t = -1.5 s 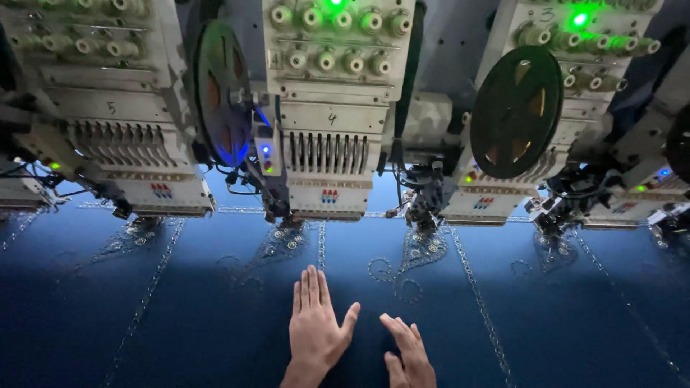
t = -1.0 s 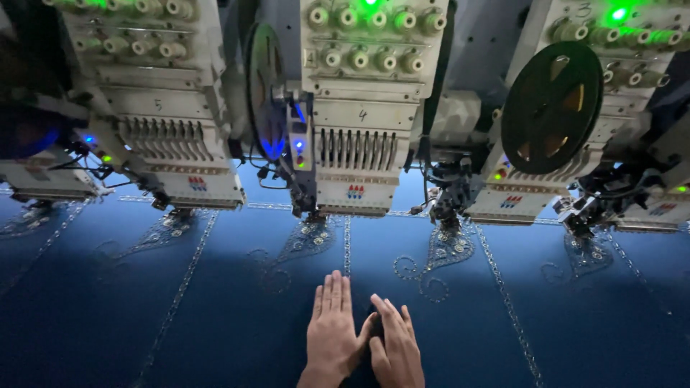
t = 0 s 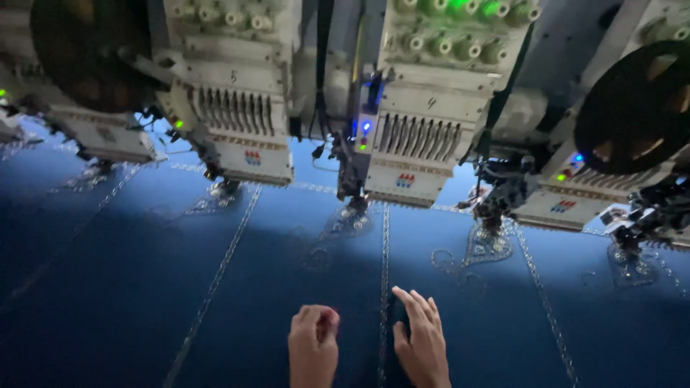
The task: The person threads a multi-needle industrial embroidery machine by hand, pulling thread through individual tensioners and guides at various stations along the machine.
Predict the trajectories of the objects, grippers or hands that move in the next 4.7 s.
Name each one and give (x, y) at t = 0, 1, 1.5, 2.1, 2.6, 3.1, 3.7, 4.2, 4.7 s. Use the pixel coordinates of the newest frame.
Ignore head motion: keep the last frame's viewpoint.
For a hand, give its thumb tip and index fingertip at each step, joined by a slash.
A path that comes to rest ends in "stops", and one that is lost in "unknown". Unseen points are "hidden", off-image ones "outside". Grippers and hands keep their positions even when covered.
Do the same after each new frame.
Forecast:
thin pink thread: (330, 317) hidden hidden hidden hidden (384, 275) (439, 279) (417, 291) (472, 290)
left hand: (330, 315)/(336, 322) (301, 361)/(262, 323) (369, 340)/(364, 299) (319, 290)/(330, 280) (342, 274)/(355, 270) (379, 273)/(382, 275) (454, 272)/(453, 272) (474, 251)/(475, 251) (483, 257)/(496, 265)
right hand: (402, 323)/(394, 291) outside/(338, 359) (398, 334)/(405, 304) (376, 325)/(373, 305) (375, 295)/(365, 280) (389, 283)/(385, 284) (489, 261)/(491, 256) (494, 257)/(488, 249) (493, 288)/(481, 291)

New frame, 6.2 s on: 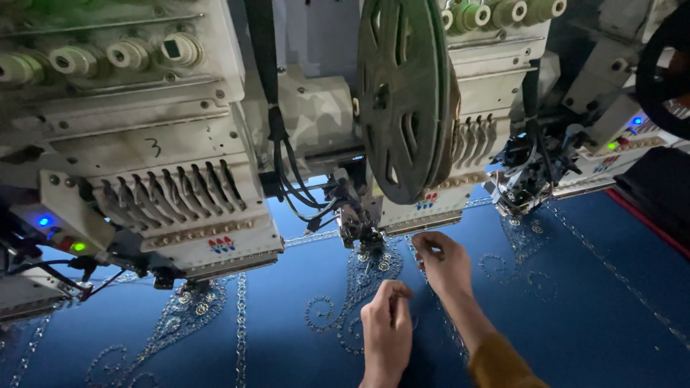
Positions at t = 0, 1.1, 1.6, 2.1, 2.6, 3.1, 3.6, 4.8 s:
thin pink thread: (414, 313) hidden hidden (395, 325) (401, 332) (385, 331) (398, 338) (401, 303)
left hand: (400, 294)/(411, 297) (397, 312)/(414, 302) (389, 300)/(396, 315) (376, 323)/(388, 324) (366, 310)/(375, 306) (363, 312)/(372, 307) (363, 307)/(373, 305) (390, 297)/(401, 296)
right hand: (416, 242)/(414, 243) (415, 218)/(405, 221) (406, 233)/(401, 236) (428, 318)/(419, 294) (425, 275)/(418, 269) (387, 257)/(387, 250) (415, 269)/(406, 271) (387, 248)/(390, 247)

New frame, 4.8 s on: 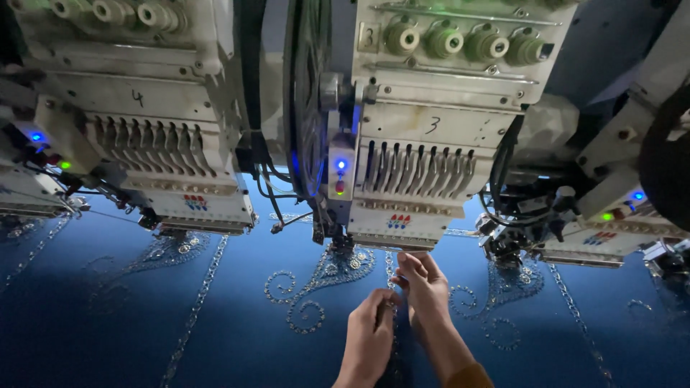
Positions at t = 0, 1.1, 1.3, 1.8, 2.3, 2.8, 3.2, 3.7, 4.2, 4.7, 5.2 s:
thin pink thread: (397, 313) (415, 344) (403, 346) (405, 352) (349, 347) (320, 336) (297, 327) (297, 327) (291, 329) (312, 320) (224, 335)
left hand: (387, 303)/(399, 306) (404, 314)/(407, 321) (382, 299)/(395, 294) (379, 311)/(392, 312) (315, 339)/(324, 308) (331, 366)/(288, 312) (300, 387)/(295, 354) (285, 372)/(285, 359) (256, 335)/(256, 332) (309, 323)/(310, 317) (227, 331)/(228, 337)
right hand: (400, 257)/(403, 257) (409, 256)/(408, 261) (406, 239)/(403, 238) (400, 243)/(398, 247) (414, 362)/(416, 335) (374, 371)/(389, 333) (350, 371)/(356, 335) (353, 366)/(355, 336) (349, 374)/(352, 339) (351, 377)/(354, 342) (343, 384)/(352, 345)

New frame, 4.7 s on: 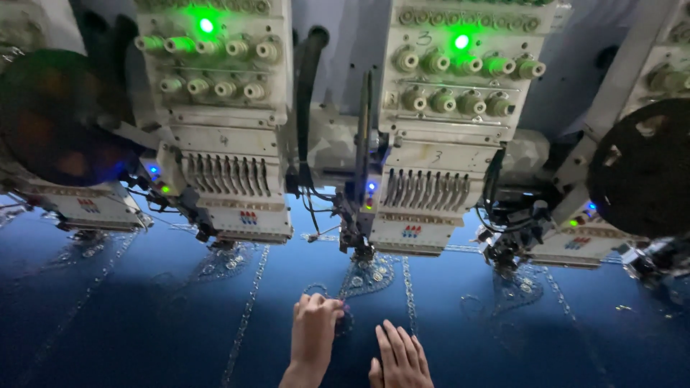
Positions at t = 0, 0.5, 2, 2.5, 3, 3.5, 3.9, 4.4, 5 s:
thin pink thread: (343, 310) (274, 322) hidden hidden hidden hidden hidden hidden hidden
left hand: (339, 315)/(340, 310) (273, 321)/(273, 326) (325, 384)/(334, 373) outside (276, 360)/(273, 379) (272, 305)/(262, 333) (263, 301)/(263, 320) (268, 257)/(269, 251) (273, 234)/(278, 238)
right hand: (376, 357)/(377, 330) (370, 362)/(376, 331) outside/(332, 359) outside (323, 361)/(320, 359) (334, 298)/(338, 295) (337, 280)/(343, 281) (293, 293)/(297, 293) (296, 295)/(299, 296)

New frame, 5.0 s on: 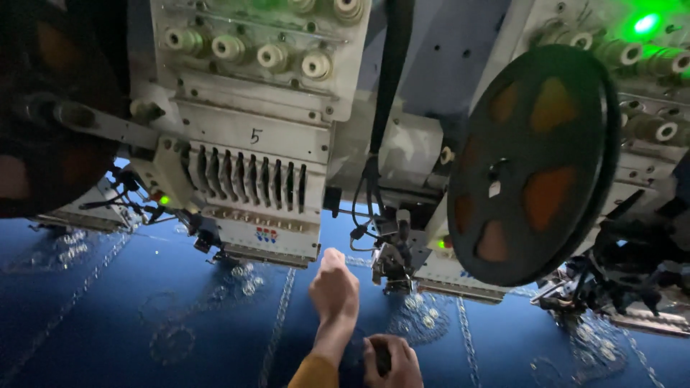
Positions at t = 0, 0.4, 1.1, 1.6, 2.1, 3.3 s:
left hand: (339, 263)/(344, 269) (339, 255)/(343, 259) (349, 299)/(352, 293) (350, 263)/(354, 266) (351, 274)/(361, 278) outside
right hand: (370, 346)/(371, 347) (371, 346)/(371, 346) (371, 348)/(371, 348) (371, 348)/(371, 350) (372, 348)/(372, 350) outside

